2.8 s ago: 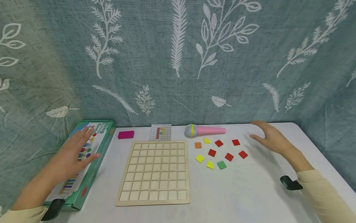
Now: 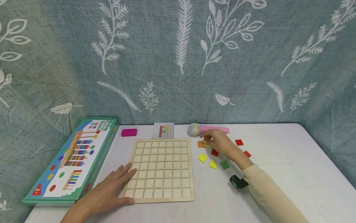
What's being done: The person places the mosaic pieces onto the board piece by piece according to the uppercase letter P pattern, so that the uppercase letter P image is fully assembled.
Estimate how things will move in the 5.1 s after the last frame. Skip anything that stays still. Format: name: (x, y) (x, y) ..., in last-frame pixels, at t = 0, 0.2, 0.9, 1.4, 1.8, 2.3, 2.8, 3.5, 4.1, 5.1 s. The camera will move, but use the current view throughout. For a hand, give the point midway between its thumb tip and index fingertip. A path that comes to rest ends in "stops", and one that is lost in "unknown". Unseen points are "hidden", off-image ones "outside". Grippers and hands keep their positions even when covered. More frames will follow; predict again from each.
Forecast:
yellow trapezoid mosaic tile: (207, 146) (200, 146) (176, 149) (170, 151) stops
orange square mosaic tile: (201, 144) (201, 144) (201, 144) (201, 144) (201, 144) hidden hidden (201, 142) (200, 145) (169, 146)
right hand: (195, 139) (188, 139) (165, 142) (159, 145) (160, 145) (171, 142) (189, 141) (190, 141) (187, 142) (157, 142)

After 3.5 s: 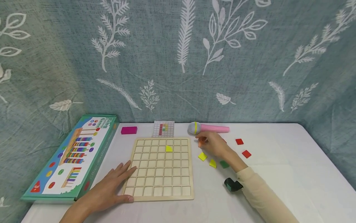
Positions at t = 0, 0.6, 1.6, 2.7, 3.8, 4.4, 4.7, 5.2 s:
orange square mosaic tile: (201, 142) (200, 145) (168, 145) (162, 149) stops
right hand: (190, 141) (187, 141) (156, 141) (151, 145) (197, 143) (204, 147) (206, 146) (199, 144)

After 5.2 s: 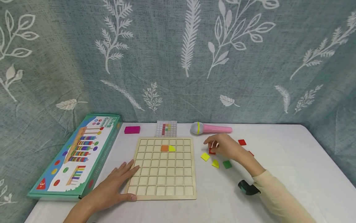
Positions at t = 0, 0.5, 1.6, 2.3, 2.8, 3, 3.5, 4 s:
red square mosaic tile: (212, 151) (194, 148) (158, 148) stops
right hand: (201, 146) (183, 142) (148, 142) (147, 144) (157, 141) (170, 140) (203, 140) (214, 143)

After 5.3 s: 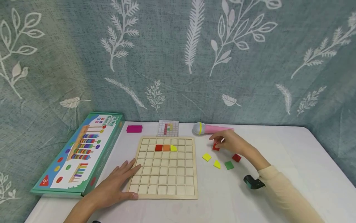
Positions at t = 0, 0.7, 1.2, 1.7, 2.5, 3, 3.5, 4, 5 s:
red square mosaic tile: (216, 147) (190, 148) (168, 153) (159, 155) stops
right hand: (206, 142) (180, 143) (158, 148) (149, 149) (148, 150) (149, 150) (165, 148) (198, 147) (224, 154)

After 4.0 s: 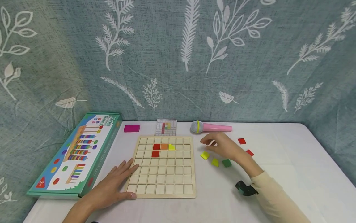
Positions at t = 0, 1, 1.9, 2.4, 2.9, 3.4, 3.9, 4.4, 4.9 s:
red square mosaic tile: (235, 154) (234, 154) (218, 151) (199, 150) (177, 155) (159, 159) (154, 161) stops
right hand: (196, 145) (222, 151) (208, 146) (188, 145) (167, 149) (151, 154) (145, 156) (145, 158) (156, 152)

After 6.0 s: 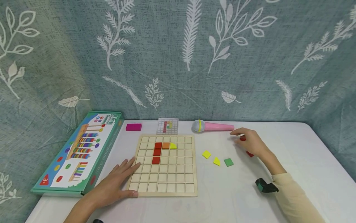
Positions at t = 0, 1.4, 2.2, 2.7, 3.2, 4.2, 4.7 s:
red square mosaic tile: (243, 139) (239, 146) (216, 146) (197, 150) (173, 156) (154, 169) (154, 169)
right hand: (224, 136) (227, 140) (205, 141) (186, 145) (163, 152) (144, 163) (145, 164)

